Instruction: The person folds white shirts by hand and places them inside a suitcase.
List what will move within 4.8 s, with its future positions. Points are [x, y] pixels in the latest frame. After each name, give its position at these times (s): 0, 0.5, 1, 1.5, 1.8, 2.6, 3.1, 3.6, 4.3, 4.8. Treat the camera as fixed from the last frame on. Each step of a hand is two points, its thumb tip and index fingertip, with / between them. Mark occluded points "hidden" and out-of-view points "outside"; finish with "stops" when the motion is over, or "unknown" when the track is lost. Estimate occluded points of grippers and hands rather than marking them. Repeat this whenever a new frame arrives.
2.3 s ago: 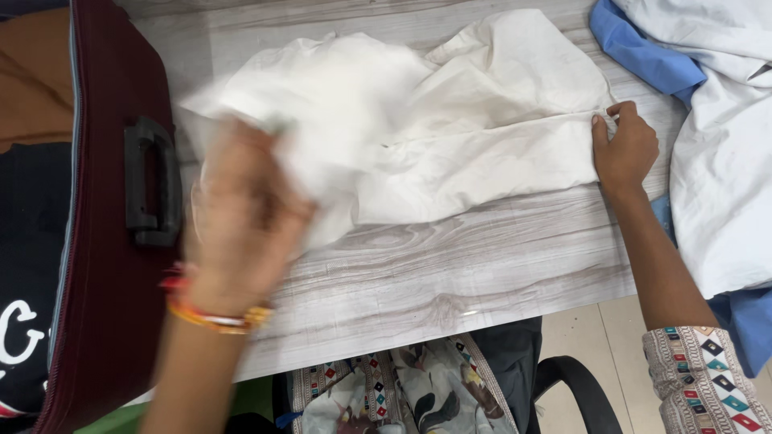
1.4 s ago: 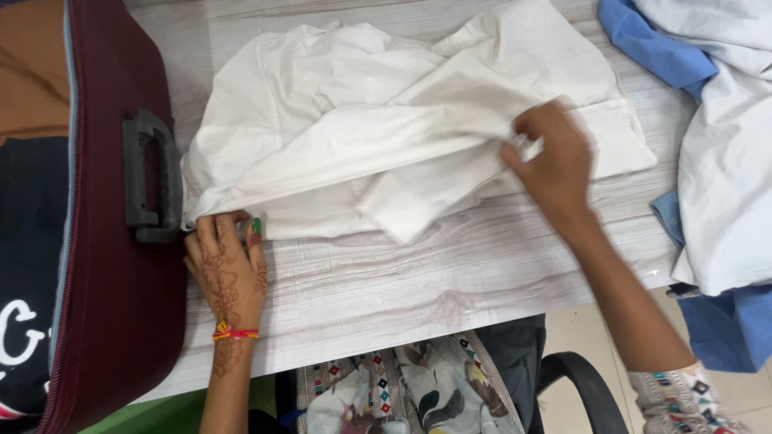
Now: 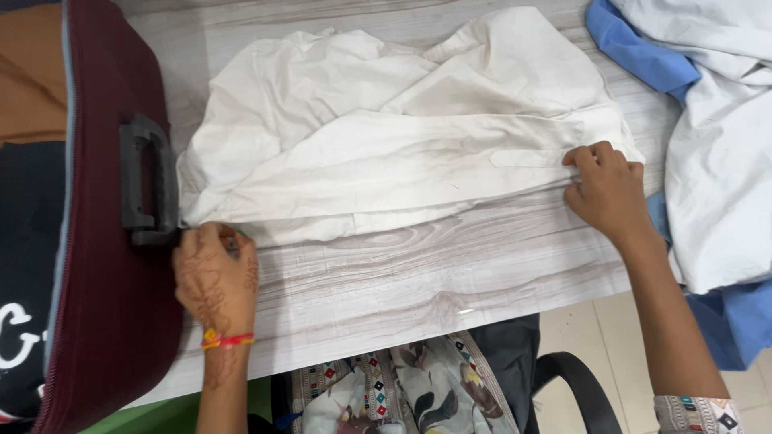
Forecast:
white long-sleeved shirt: [408, 135] [408, 144] [419, 184] [414, 125] [412, 132] [419, 181] [425, 179] [416, 191] [438, 170] [426, 203]
left hand: [241, 238]/[231, 240] [333, 234]/[312, 188] [309, 95]/[302, 95] [263, 19]/[252, 18] [285, 57]/[270, 55] [311, 116]/[320, 89] [290, 127]/[279, 116] [283, 147]/[269, 133] [242, 135]/[241, 118] [209, 180]/[189, 177]
right hand: [574, 189]/[570, 165] [544, 160]/[572, 123] [589, 118]/[599, 120] [591, 61]/[604, 66] [569, 64]/[583, 45] [617, 90]/[614, 104] [657, 79]/[670, 71] [574, 124]/[579, 141] [649, 80]/[689, 36] [661, 151]/[678, 129]

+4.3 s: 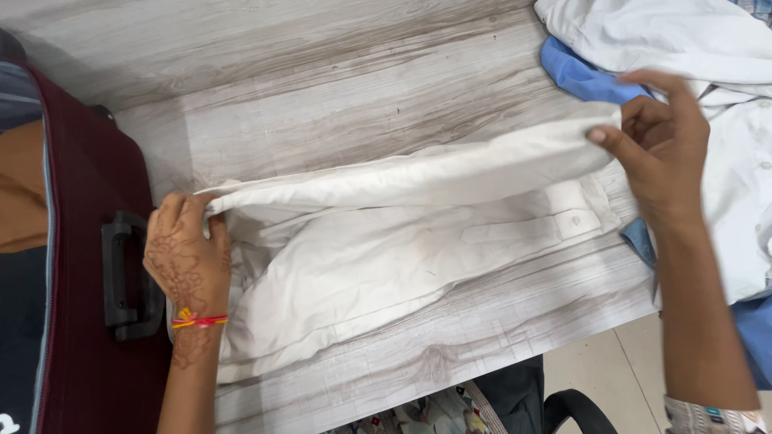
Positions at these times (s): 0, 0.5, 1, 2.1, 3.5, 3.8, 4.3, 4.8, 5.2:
white long-sleeved shirt: [404, 229] [393, 267] [396, 223] [393, 224] [383, 221] [380, 219] [383, 223] [386, 221] [385, 246]
left hand: [216, 213]/[213, 198] [176, 274]/[158, 272] [261, 118]/[256, 100] [226, 141]/[186, 114] [284, 176]/[267, 146] [286, 176]/[269, 145] [292, 237]/[290, 195] [239, 125]/[226, 107] [292, 314]/[297, 291]
right hand: [585, 130]/[613, 89] [614, 187]/[625, 165] [535, 59]/[549, 46] [540, 71]/[548, 45] [555, 104]/[572, 85] [534, 130]/[534, 118] [509, 131]/[513, 100] [514, 127]/[516, 98] [509, 134]/[512, 105]

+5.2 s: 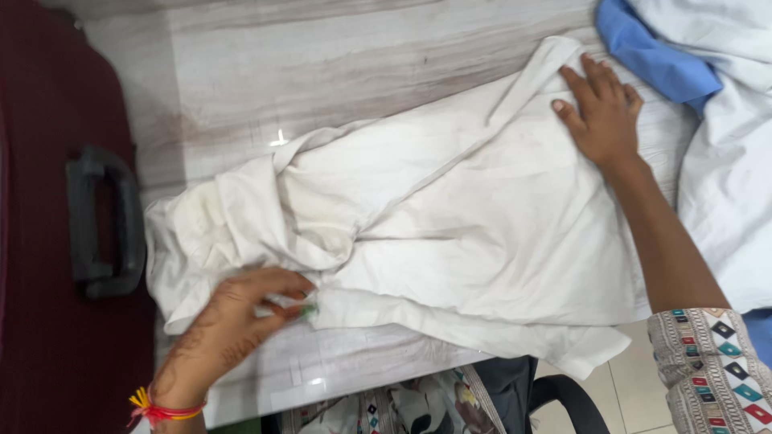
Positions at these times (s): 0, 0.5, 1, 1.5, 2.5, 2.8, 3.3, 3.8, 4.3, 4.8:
white long-sleeved shirt: [404, 223] [414, 222] [406, 220] [418, 231] [415, 222] [421, 225] [422, 237] [421, 208] [416, 163] [407, 163]
left hand: [300, 294]/[306, 268] [289, 128]/[279, 113] [249, 241]/[226, 217] [208, 244]/[181, 234] [155, 145]/[161, 136] [180, 161]/[178, 146] [219, 219]/[192, 230] [289, 161]/[238, 124] [281, 141]/[239, 95] [341, 241]/[345, 222]
right hand: [556, 107]/[564, 72] [561, 101]/[570, 68] [561, 106]/[571, 72] [578, 105]/[595, 80] [643, 117]/[654, 102] [661, 150]/[665, 151] [660, 179]/[657, 169] [525, 118]/[543, 77] [486, 110]/[486, 66] [535, 284]/[540, 248]

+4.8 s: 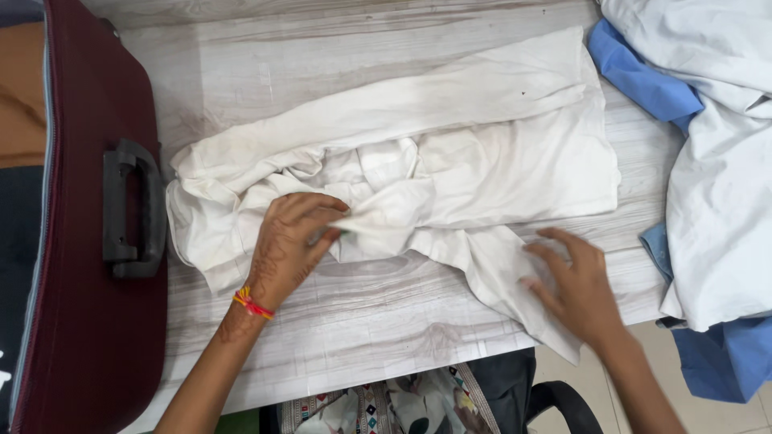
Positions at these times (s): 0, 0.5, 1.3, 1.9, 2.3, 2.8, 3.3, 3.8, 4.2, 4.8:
left hand: [340, 234]/[344, 216] [261, 88]/[271, 102] [262, 118]/[267, 106] [282, 178]/[265, 138] [246, 155]/[227, 139] [237, 156]/[239, 141] [341, 139]/[314, 87] [373, 163]/[369, 98] [305, 187]/[280, 163] [312, 167]/[287, 121]
right hand: [523, 283]/[528, 249] [478, 292]/[485, 244] [504, 67]/[496, 43] [575, 106]/[583, 93] [553, 100]/[568, 91] [690, 77]/[652, 55] outside [723, 26]/outside [723, 66]/[741, 24] [534, 68]/[550, 27]

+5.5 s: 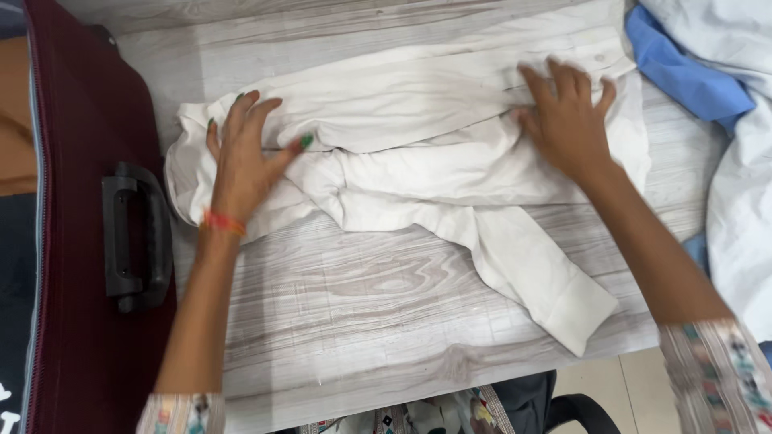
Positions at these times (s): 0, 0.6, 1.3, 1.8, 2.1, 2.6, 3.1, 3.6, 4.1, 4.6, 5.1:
white long-sleeved shirt: [416, 135] [412, 149] [406, 163] [391, 152] [397, 191] [401, 170] [400, 173] [410, 174] [401, 177] [403, 170] [404, 166]
left hand: [309, 145]/[279, 104] [294, 253]/[265, 220] [394, 387]/[396, 321] [343, 282]/[344, 259] [302, 332]/[304, 324] [256, 210]/[253, 192] [267, 212]/[255, 203] [359, 274]/[355, 250] [336, 284]/[312, 229] [334, 256]/[289, 212] [295, 251]/[263, 224]
right hand: [513, 113]/[523, 66] [544, 344]/[522, 330] [551, 352]/[498, 318] [539, 179]/[537, 165] [619, 230]/[615, 219] [658, 131]/[660, 127] [613, 142]/[642, 97] [337, 200]/[352, 176] [308, 100]/[322, 102] [435, 54]/[406, 33] [685, 9]/outside

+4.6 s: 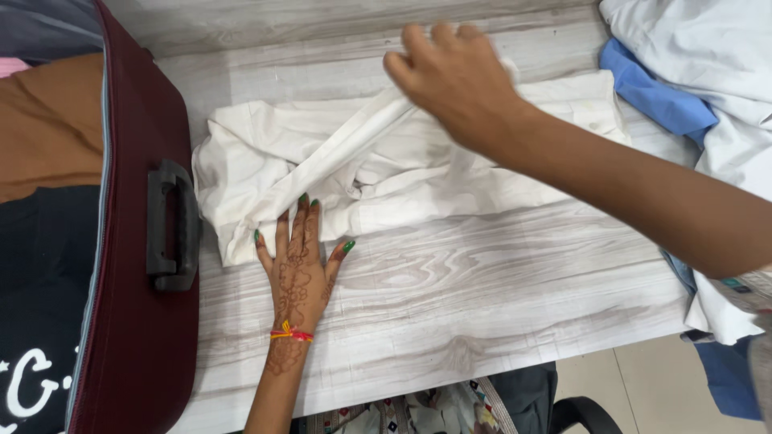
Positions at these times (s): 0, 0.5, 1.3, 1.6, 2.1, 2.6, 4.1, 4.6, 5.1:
white long-sleeved shirt: [413, 166] [414, 163] [419, 168] [413, 167] [419, 175] [433, 173] [491, 192] [394, 199] [432, 190]
left hand: [350, 244]/[314, 204] [318, 236]/[291, 213] [282, 225]/[256, 211] [337, 142]/[328, 113] [309, 161]/[285, 135] [307, 160]/[282, 136] [306, 173]/[300, 162] [299, 211]/[302, 194] [339, 218]/[343, 211]
right hand: [440, 73]/[418, 57] [629, 44]/[617, 32] [599, 145]/[603, 129] [584, 106]/[608, 83] [584, 124]/[617, 107] [609, 103]/[610, 67] [608, 117]/[619, 57] [422, 146]/[438, 107] [470, 165]/[494, 114]

